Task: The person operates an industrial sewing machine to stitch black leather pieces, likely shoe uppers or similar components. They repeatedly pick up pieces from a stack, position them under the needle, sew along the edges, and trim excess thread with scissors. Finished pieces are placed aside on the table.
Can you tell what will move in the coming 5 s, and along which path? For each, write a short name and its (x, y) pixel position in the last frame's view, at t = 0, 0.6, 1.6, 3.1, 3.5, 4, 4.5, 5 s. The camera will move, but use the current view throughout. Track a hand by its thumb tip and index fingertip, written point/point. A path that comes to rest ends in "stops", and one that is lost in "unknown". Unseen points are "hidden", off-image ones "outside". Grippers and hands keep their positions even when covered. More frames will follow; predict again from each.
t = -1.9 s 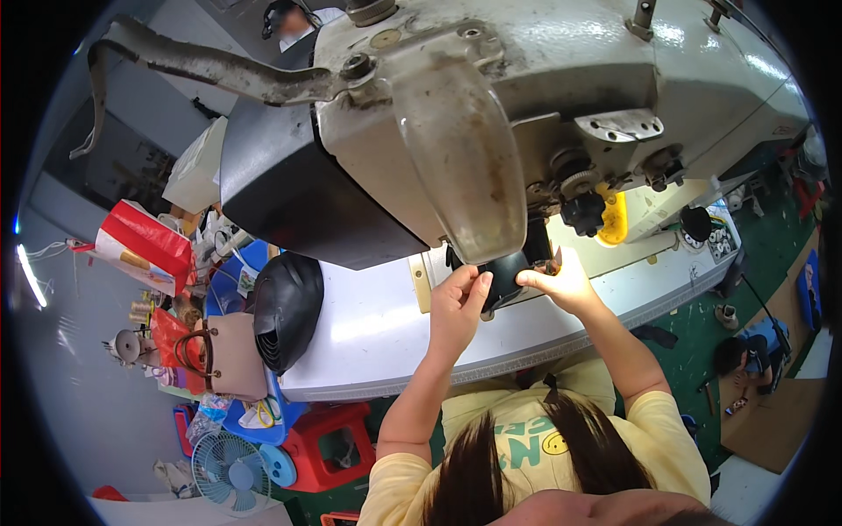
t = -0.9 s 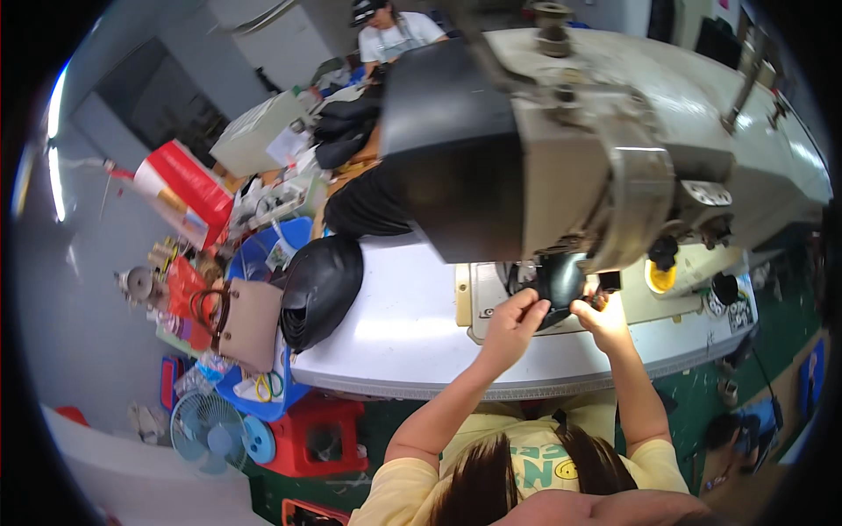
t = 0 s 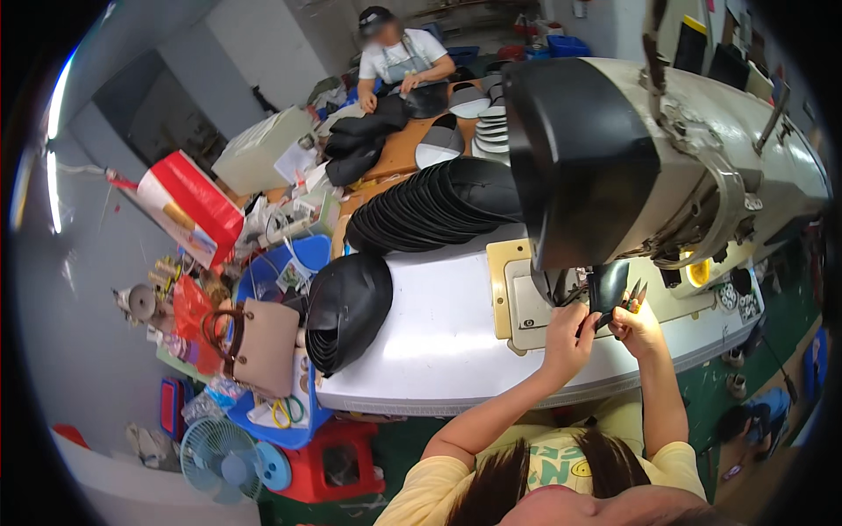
black leather shoe upper: (605, 288) (601, 286) (594, 303) (585, 307) (588, 307) (583, 306) (596, 314) (591, 322)
thread snips: (634, 300) (631, 299) (635, 300) (606, 334) (610, 327) (613, 324) (615, 307) (607, 302)
left hand: (595, 315)/(584, 325) (588, 312)/(575, 327) (576, 323)/(571, 333) (575, 304)/(574, 307) (578, 293)/(575, 306) (580, 307)/(565, 327) (586, 304)/(570, 322) (582, 302)/(574, 324)
right hand: (613, 310)/(622, 299) (608, 310)/(618, 302) (606, 309)/(626, 311) (612, 319)/(602, 297) (613, 314)/(611, 301) (615, 310)/(612, 292) stops

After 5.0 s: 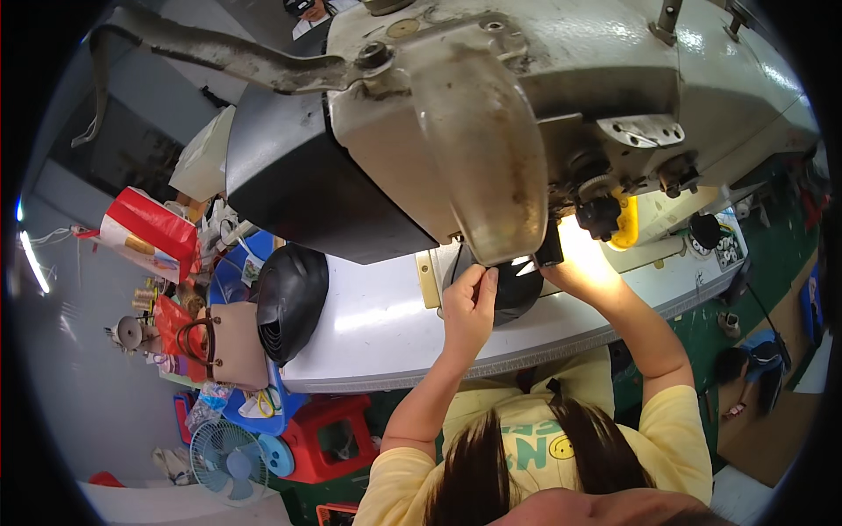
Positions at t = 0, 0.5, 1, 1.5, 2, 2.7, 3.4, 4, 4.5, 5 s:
black leather shoe upper: (509, 289) (509, 284) (510, 275) (519, 291) (516, 293) (509, 293) (491, 297) (485, 290) (522, 266) (514, 263)
thread snips: (529, 264) (548, 259) (566, 255) (562, 312) (553, 317) (558, 296) (553, 270) (549, 265) hidden hidden
left hand: (494, 269)/(488, 293) (492, 265)/(489, 284) (489, 256)/(485, 274) (494, 281)/(487, 286) (492, 274)/(484, 284) (488, 252)/(480, 257) (475, 240)/(465, 224) (446, 190)/(449, 177) (460, 235)/(463, 231) (458, 231)/(463, 229)
right hand: (538, 255)/(536, 251) (542, 237)/(537, 232) (541, 247)/(545, 235) (534, 317)/(550, 329) (524, 322)/(550, 331) (525, 300)/(553, 308) (517, 276)/(541, 285) (514, 266)/(530, 282) (578, 226)/(590, 202) (576, 211)/(579, 202)

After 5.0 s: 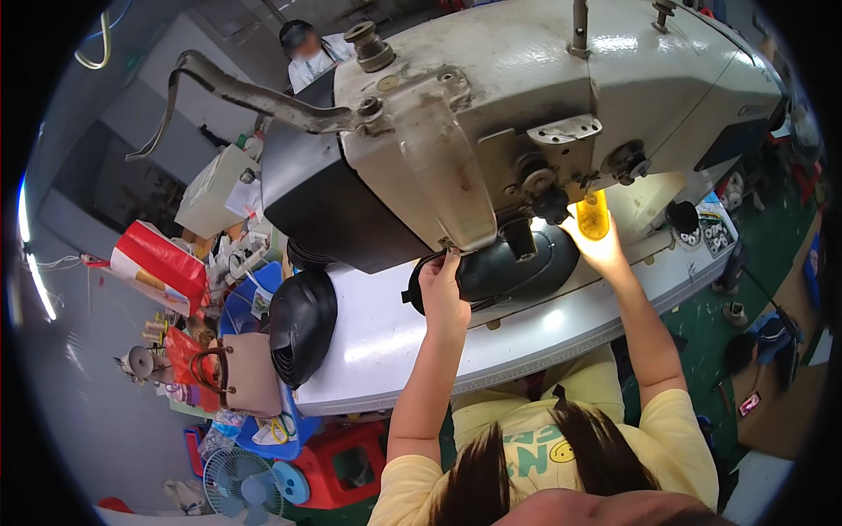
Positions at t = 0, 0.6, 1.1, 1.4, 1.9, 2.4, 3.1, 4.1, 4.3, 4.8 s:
black leather shoe upper: (507, 272) (499, 282) (454, 337) (454, 334) (387, 288) hidden hidden hidden hidden hidden
black leather shoe upper: (305, 322) (305, 322) (305, 322) (305, 322) (305, 322) (305, 322) (301, 323) (477, 277) stops
thread snips: hidden (578, 249) (465, 353) (446, 355) (455, 334) (518, 333) (659, 358) (543, 303) (543, 279) (537, 276)
left hand: (453, 247)/(458, 246) (460, 278)/(459, 259) (429, 382)/(426, 372) (432, 378)/(428, 371) (351, 324)/(347, 316) (414, 218)/(405, 198) (291, 347)/(284, 352) (455, 262)/(455, 240) (462, 258)/(461, 234) (457, 248)/(457, 233)
right hand: (559, 218)/(562, 210) (554, 251)/(560, 251) (467, 361)/(474, 344) (452, 359)/(461, 346) (456, 341)/(466, 330) (518, 330)/(525, 334) (601, 335)/(606, 325) (548, 290)/(523, 262) (540, 262)/(520, 237) (537, 258)/(516, 236)

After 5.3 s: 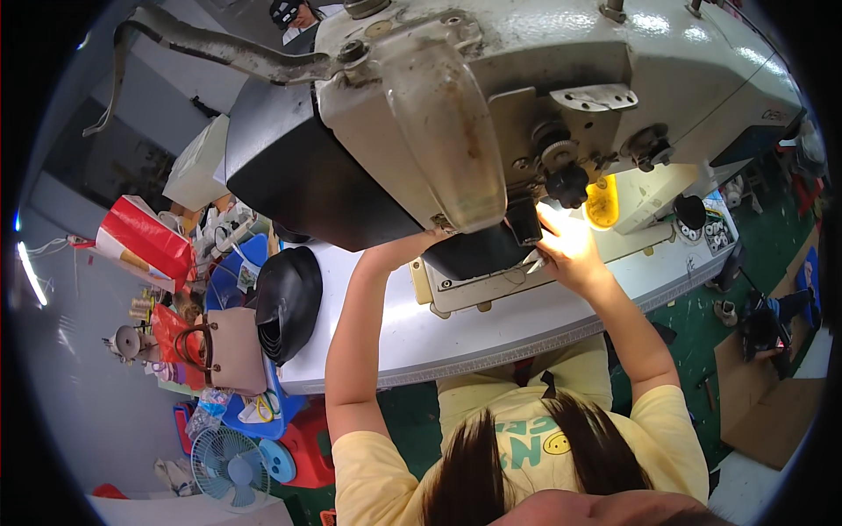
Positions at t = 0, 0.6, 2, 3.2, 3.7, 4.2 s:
black leather shoe upper: (474, 251) (489, 268) (497, 263) (480, 260) (486, 257) (497, 273)
thread snips: (537, 263) (531, 272) (552, 247) (519, 285) (518, 270) (521, 260)
left hand: (451, 223)/(449, 210) (480, 257)/(474, 280) (484, 295)/(483, 295) (479, 256)/(480, 274) (483, 263)/(471, 272) (484, 262)/(477, 287)
right hand: (536, 241)/(512, 217) (509, 284)/(509, 286) (516, 263)/(531, 257) (521, 268)/(506, 250) (521, 256)/(511, 238) (520, 247)/(512, 234)

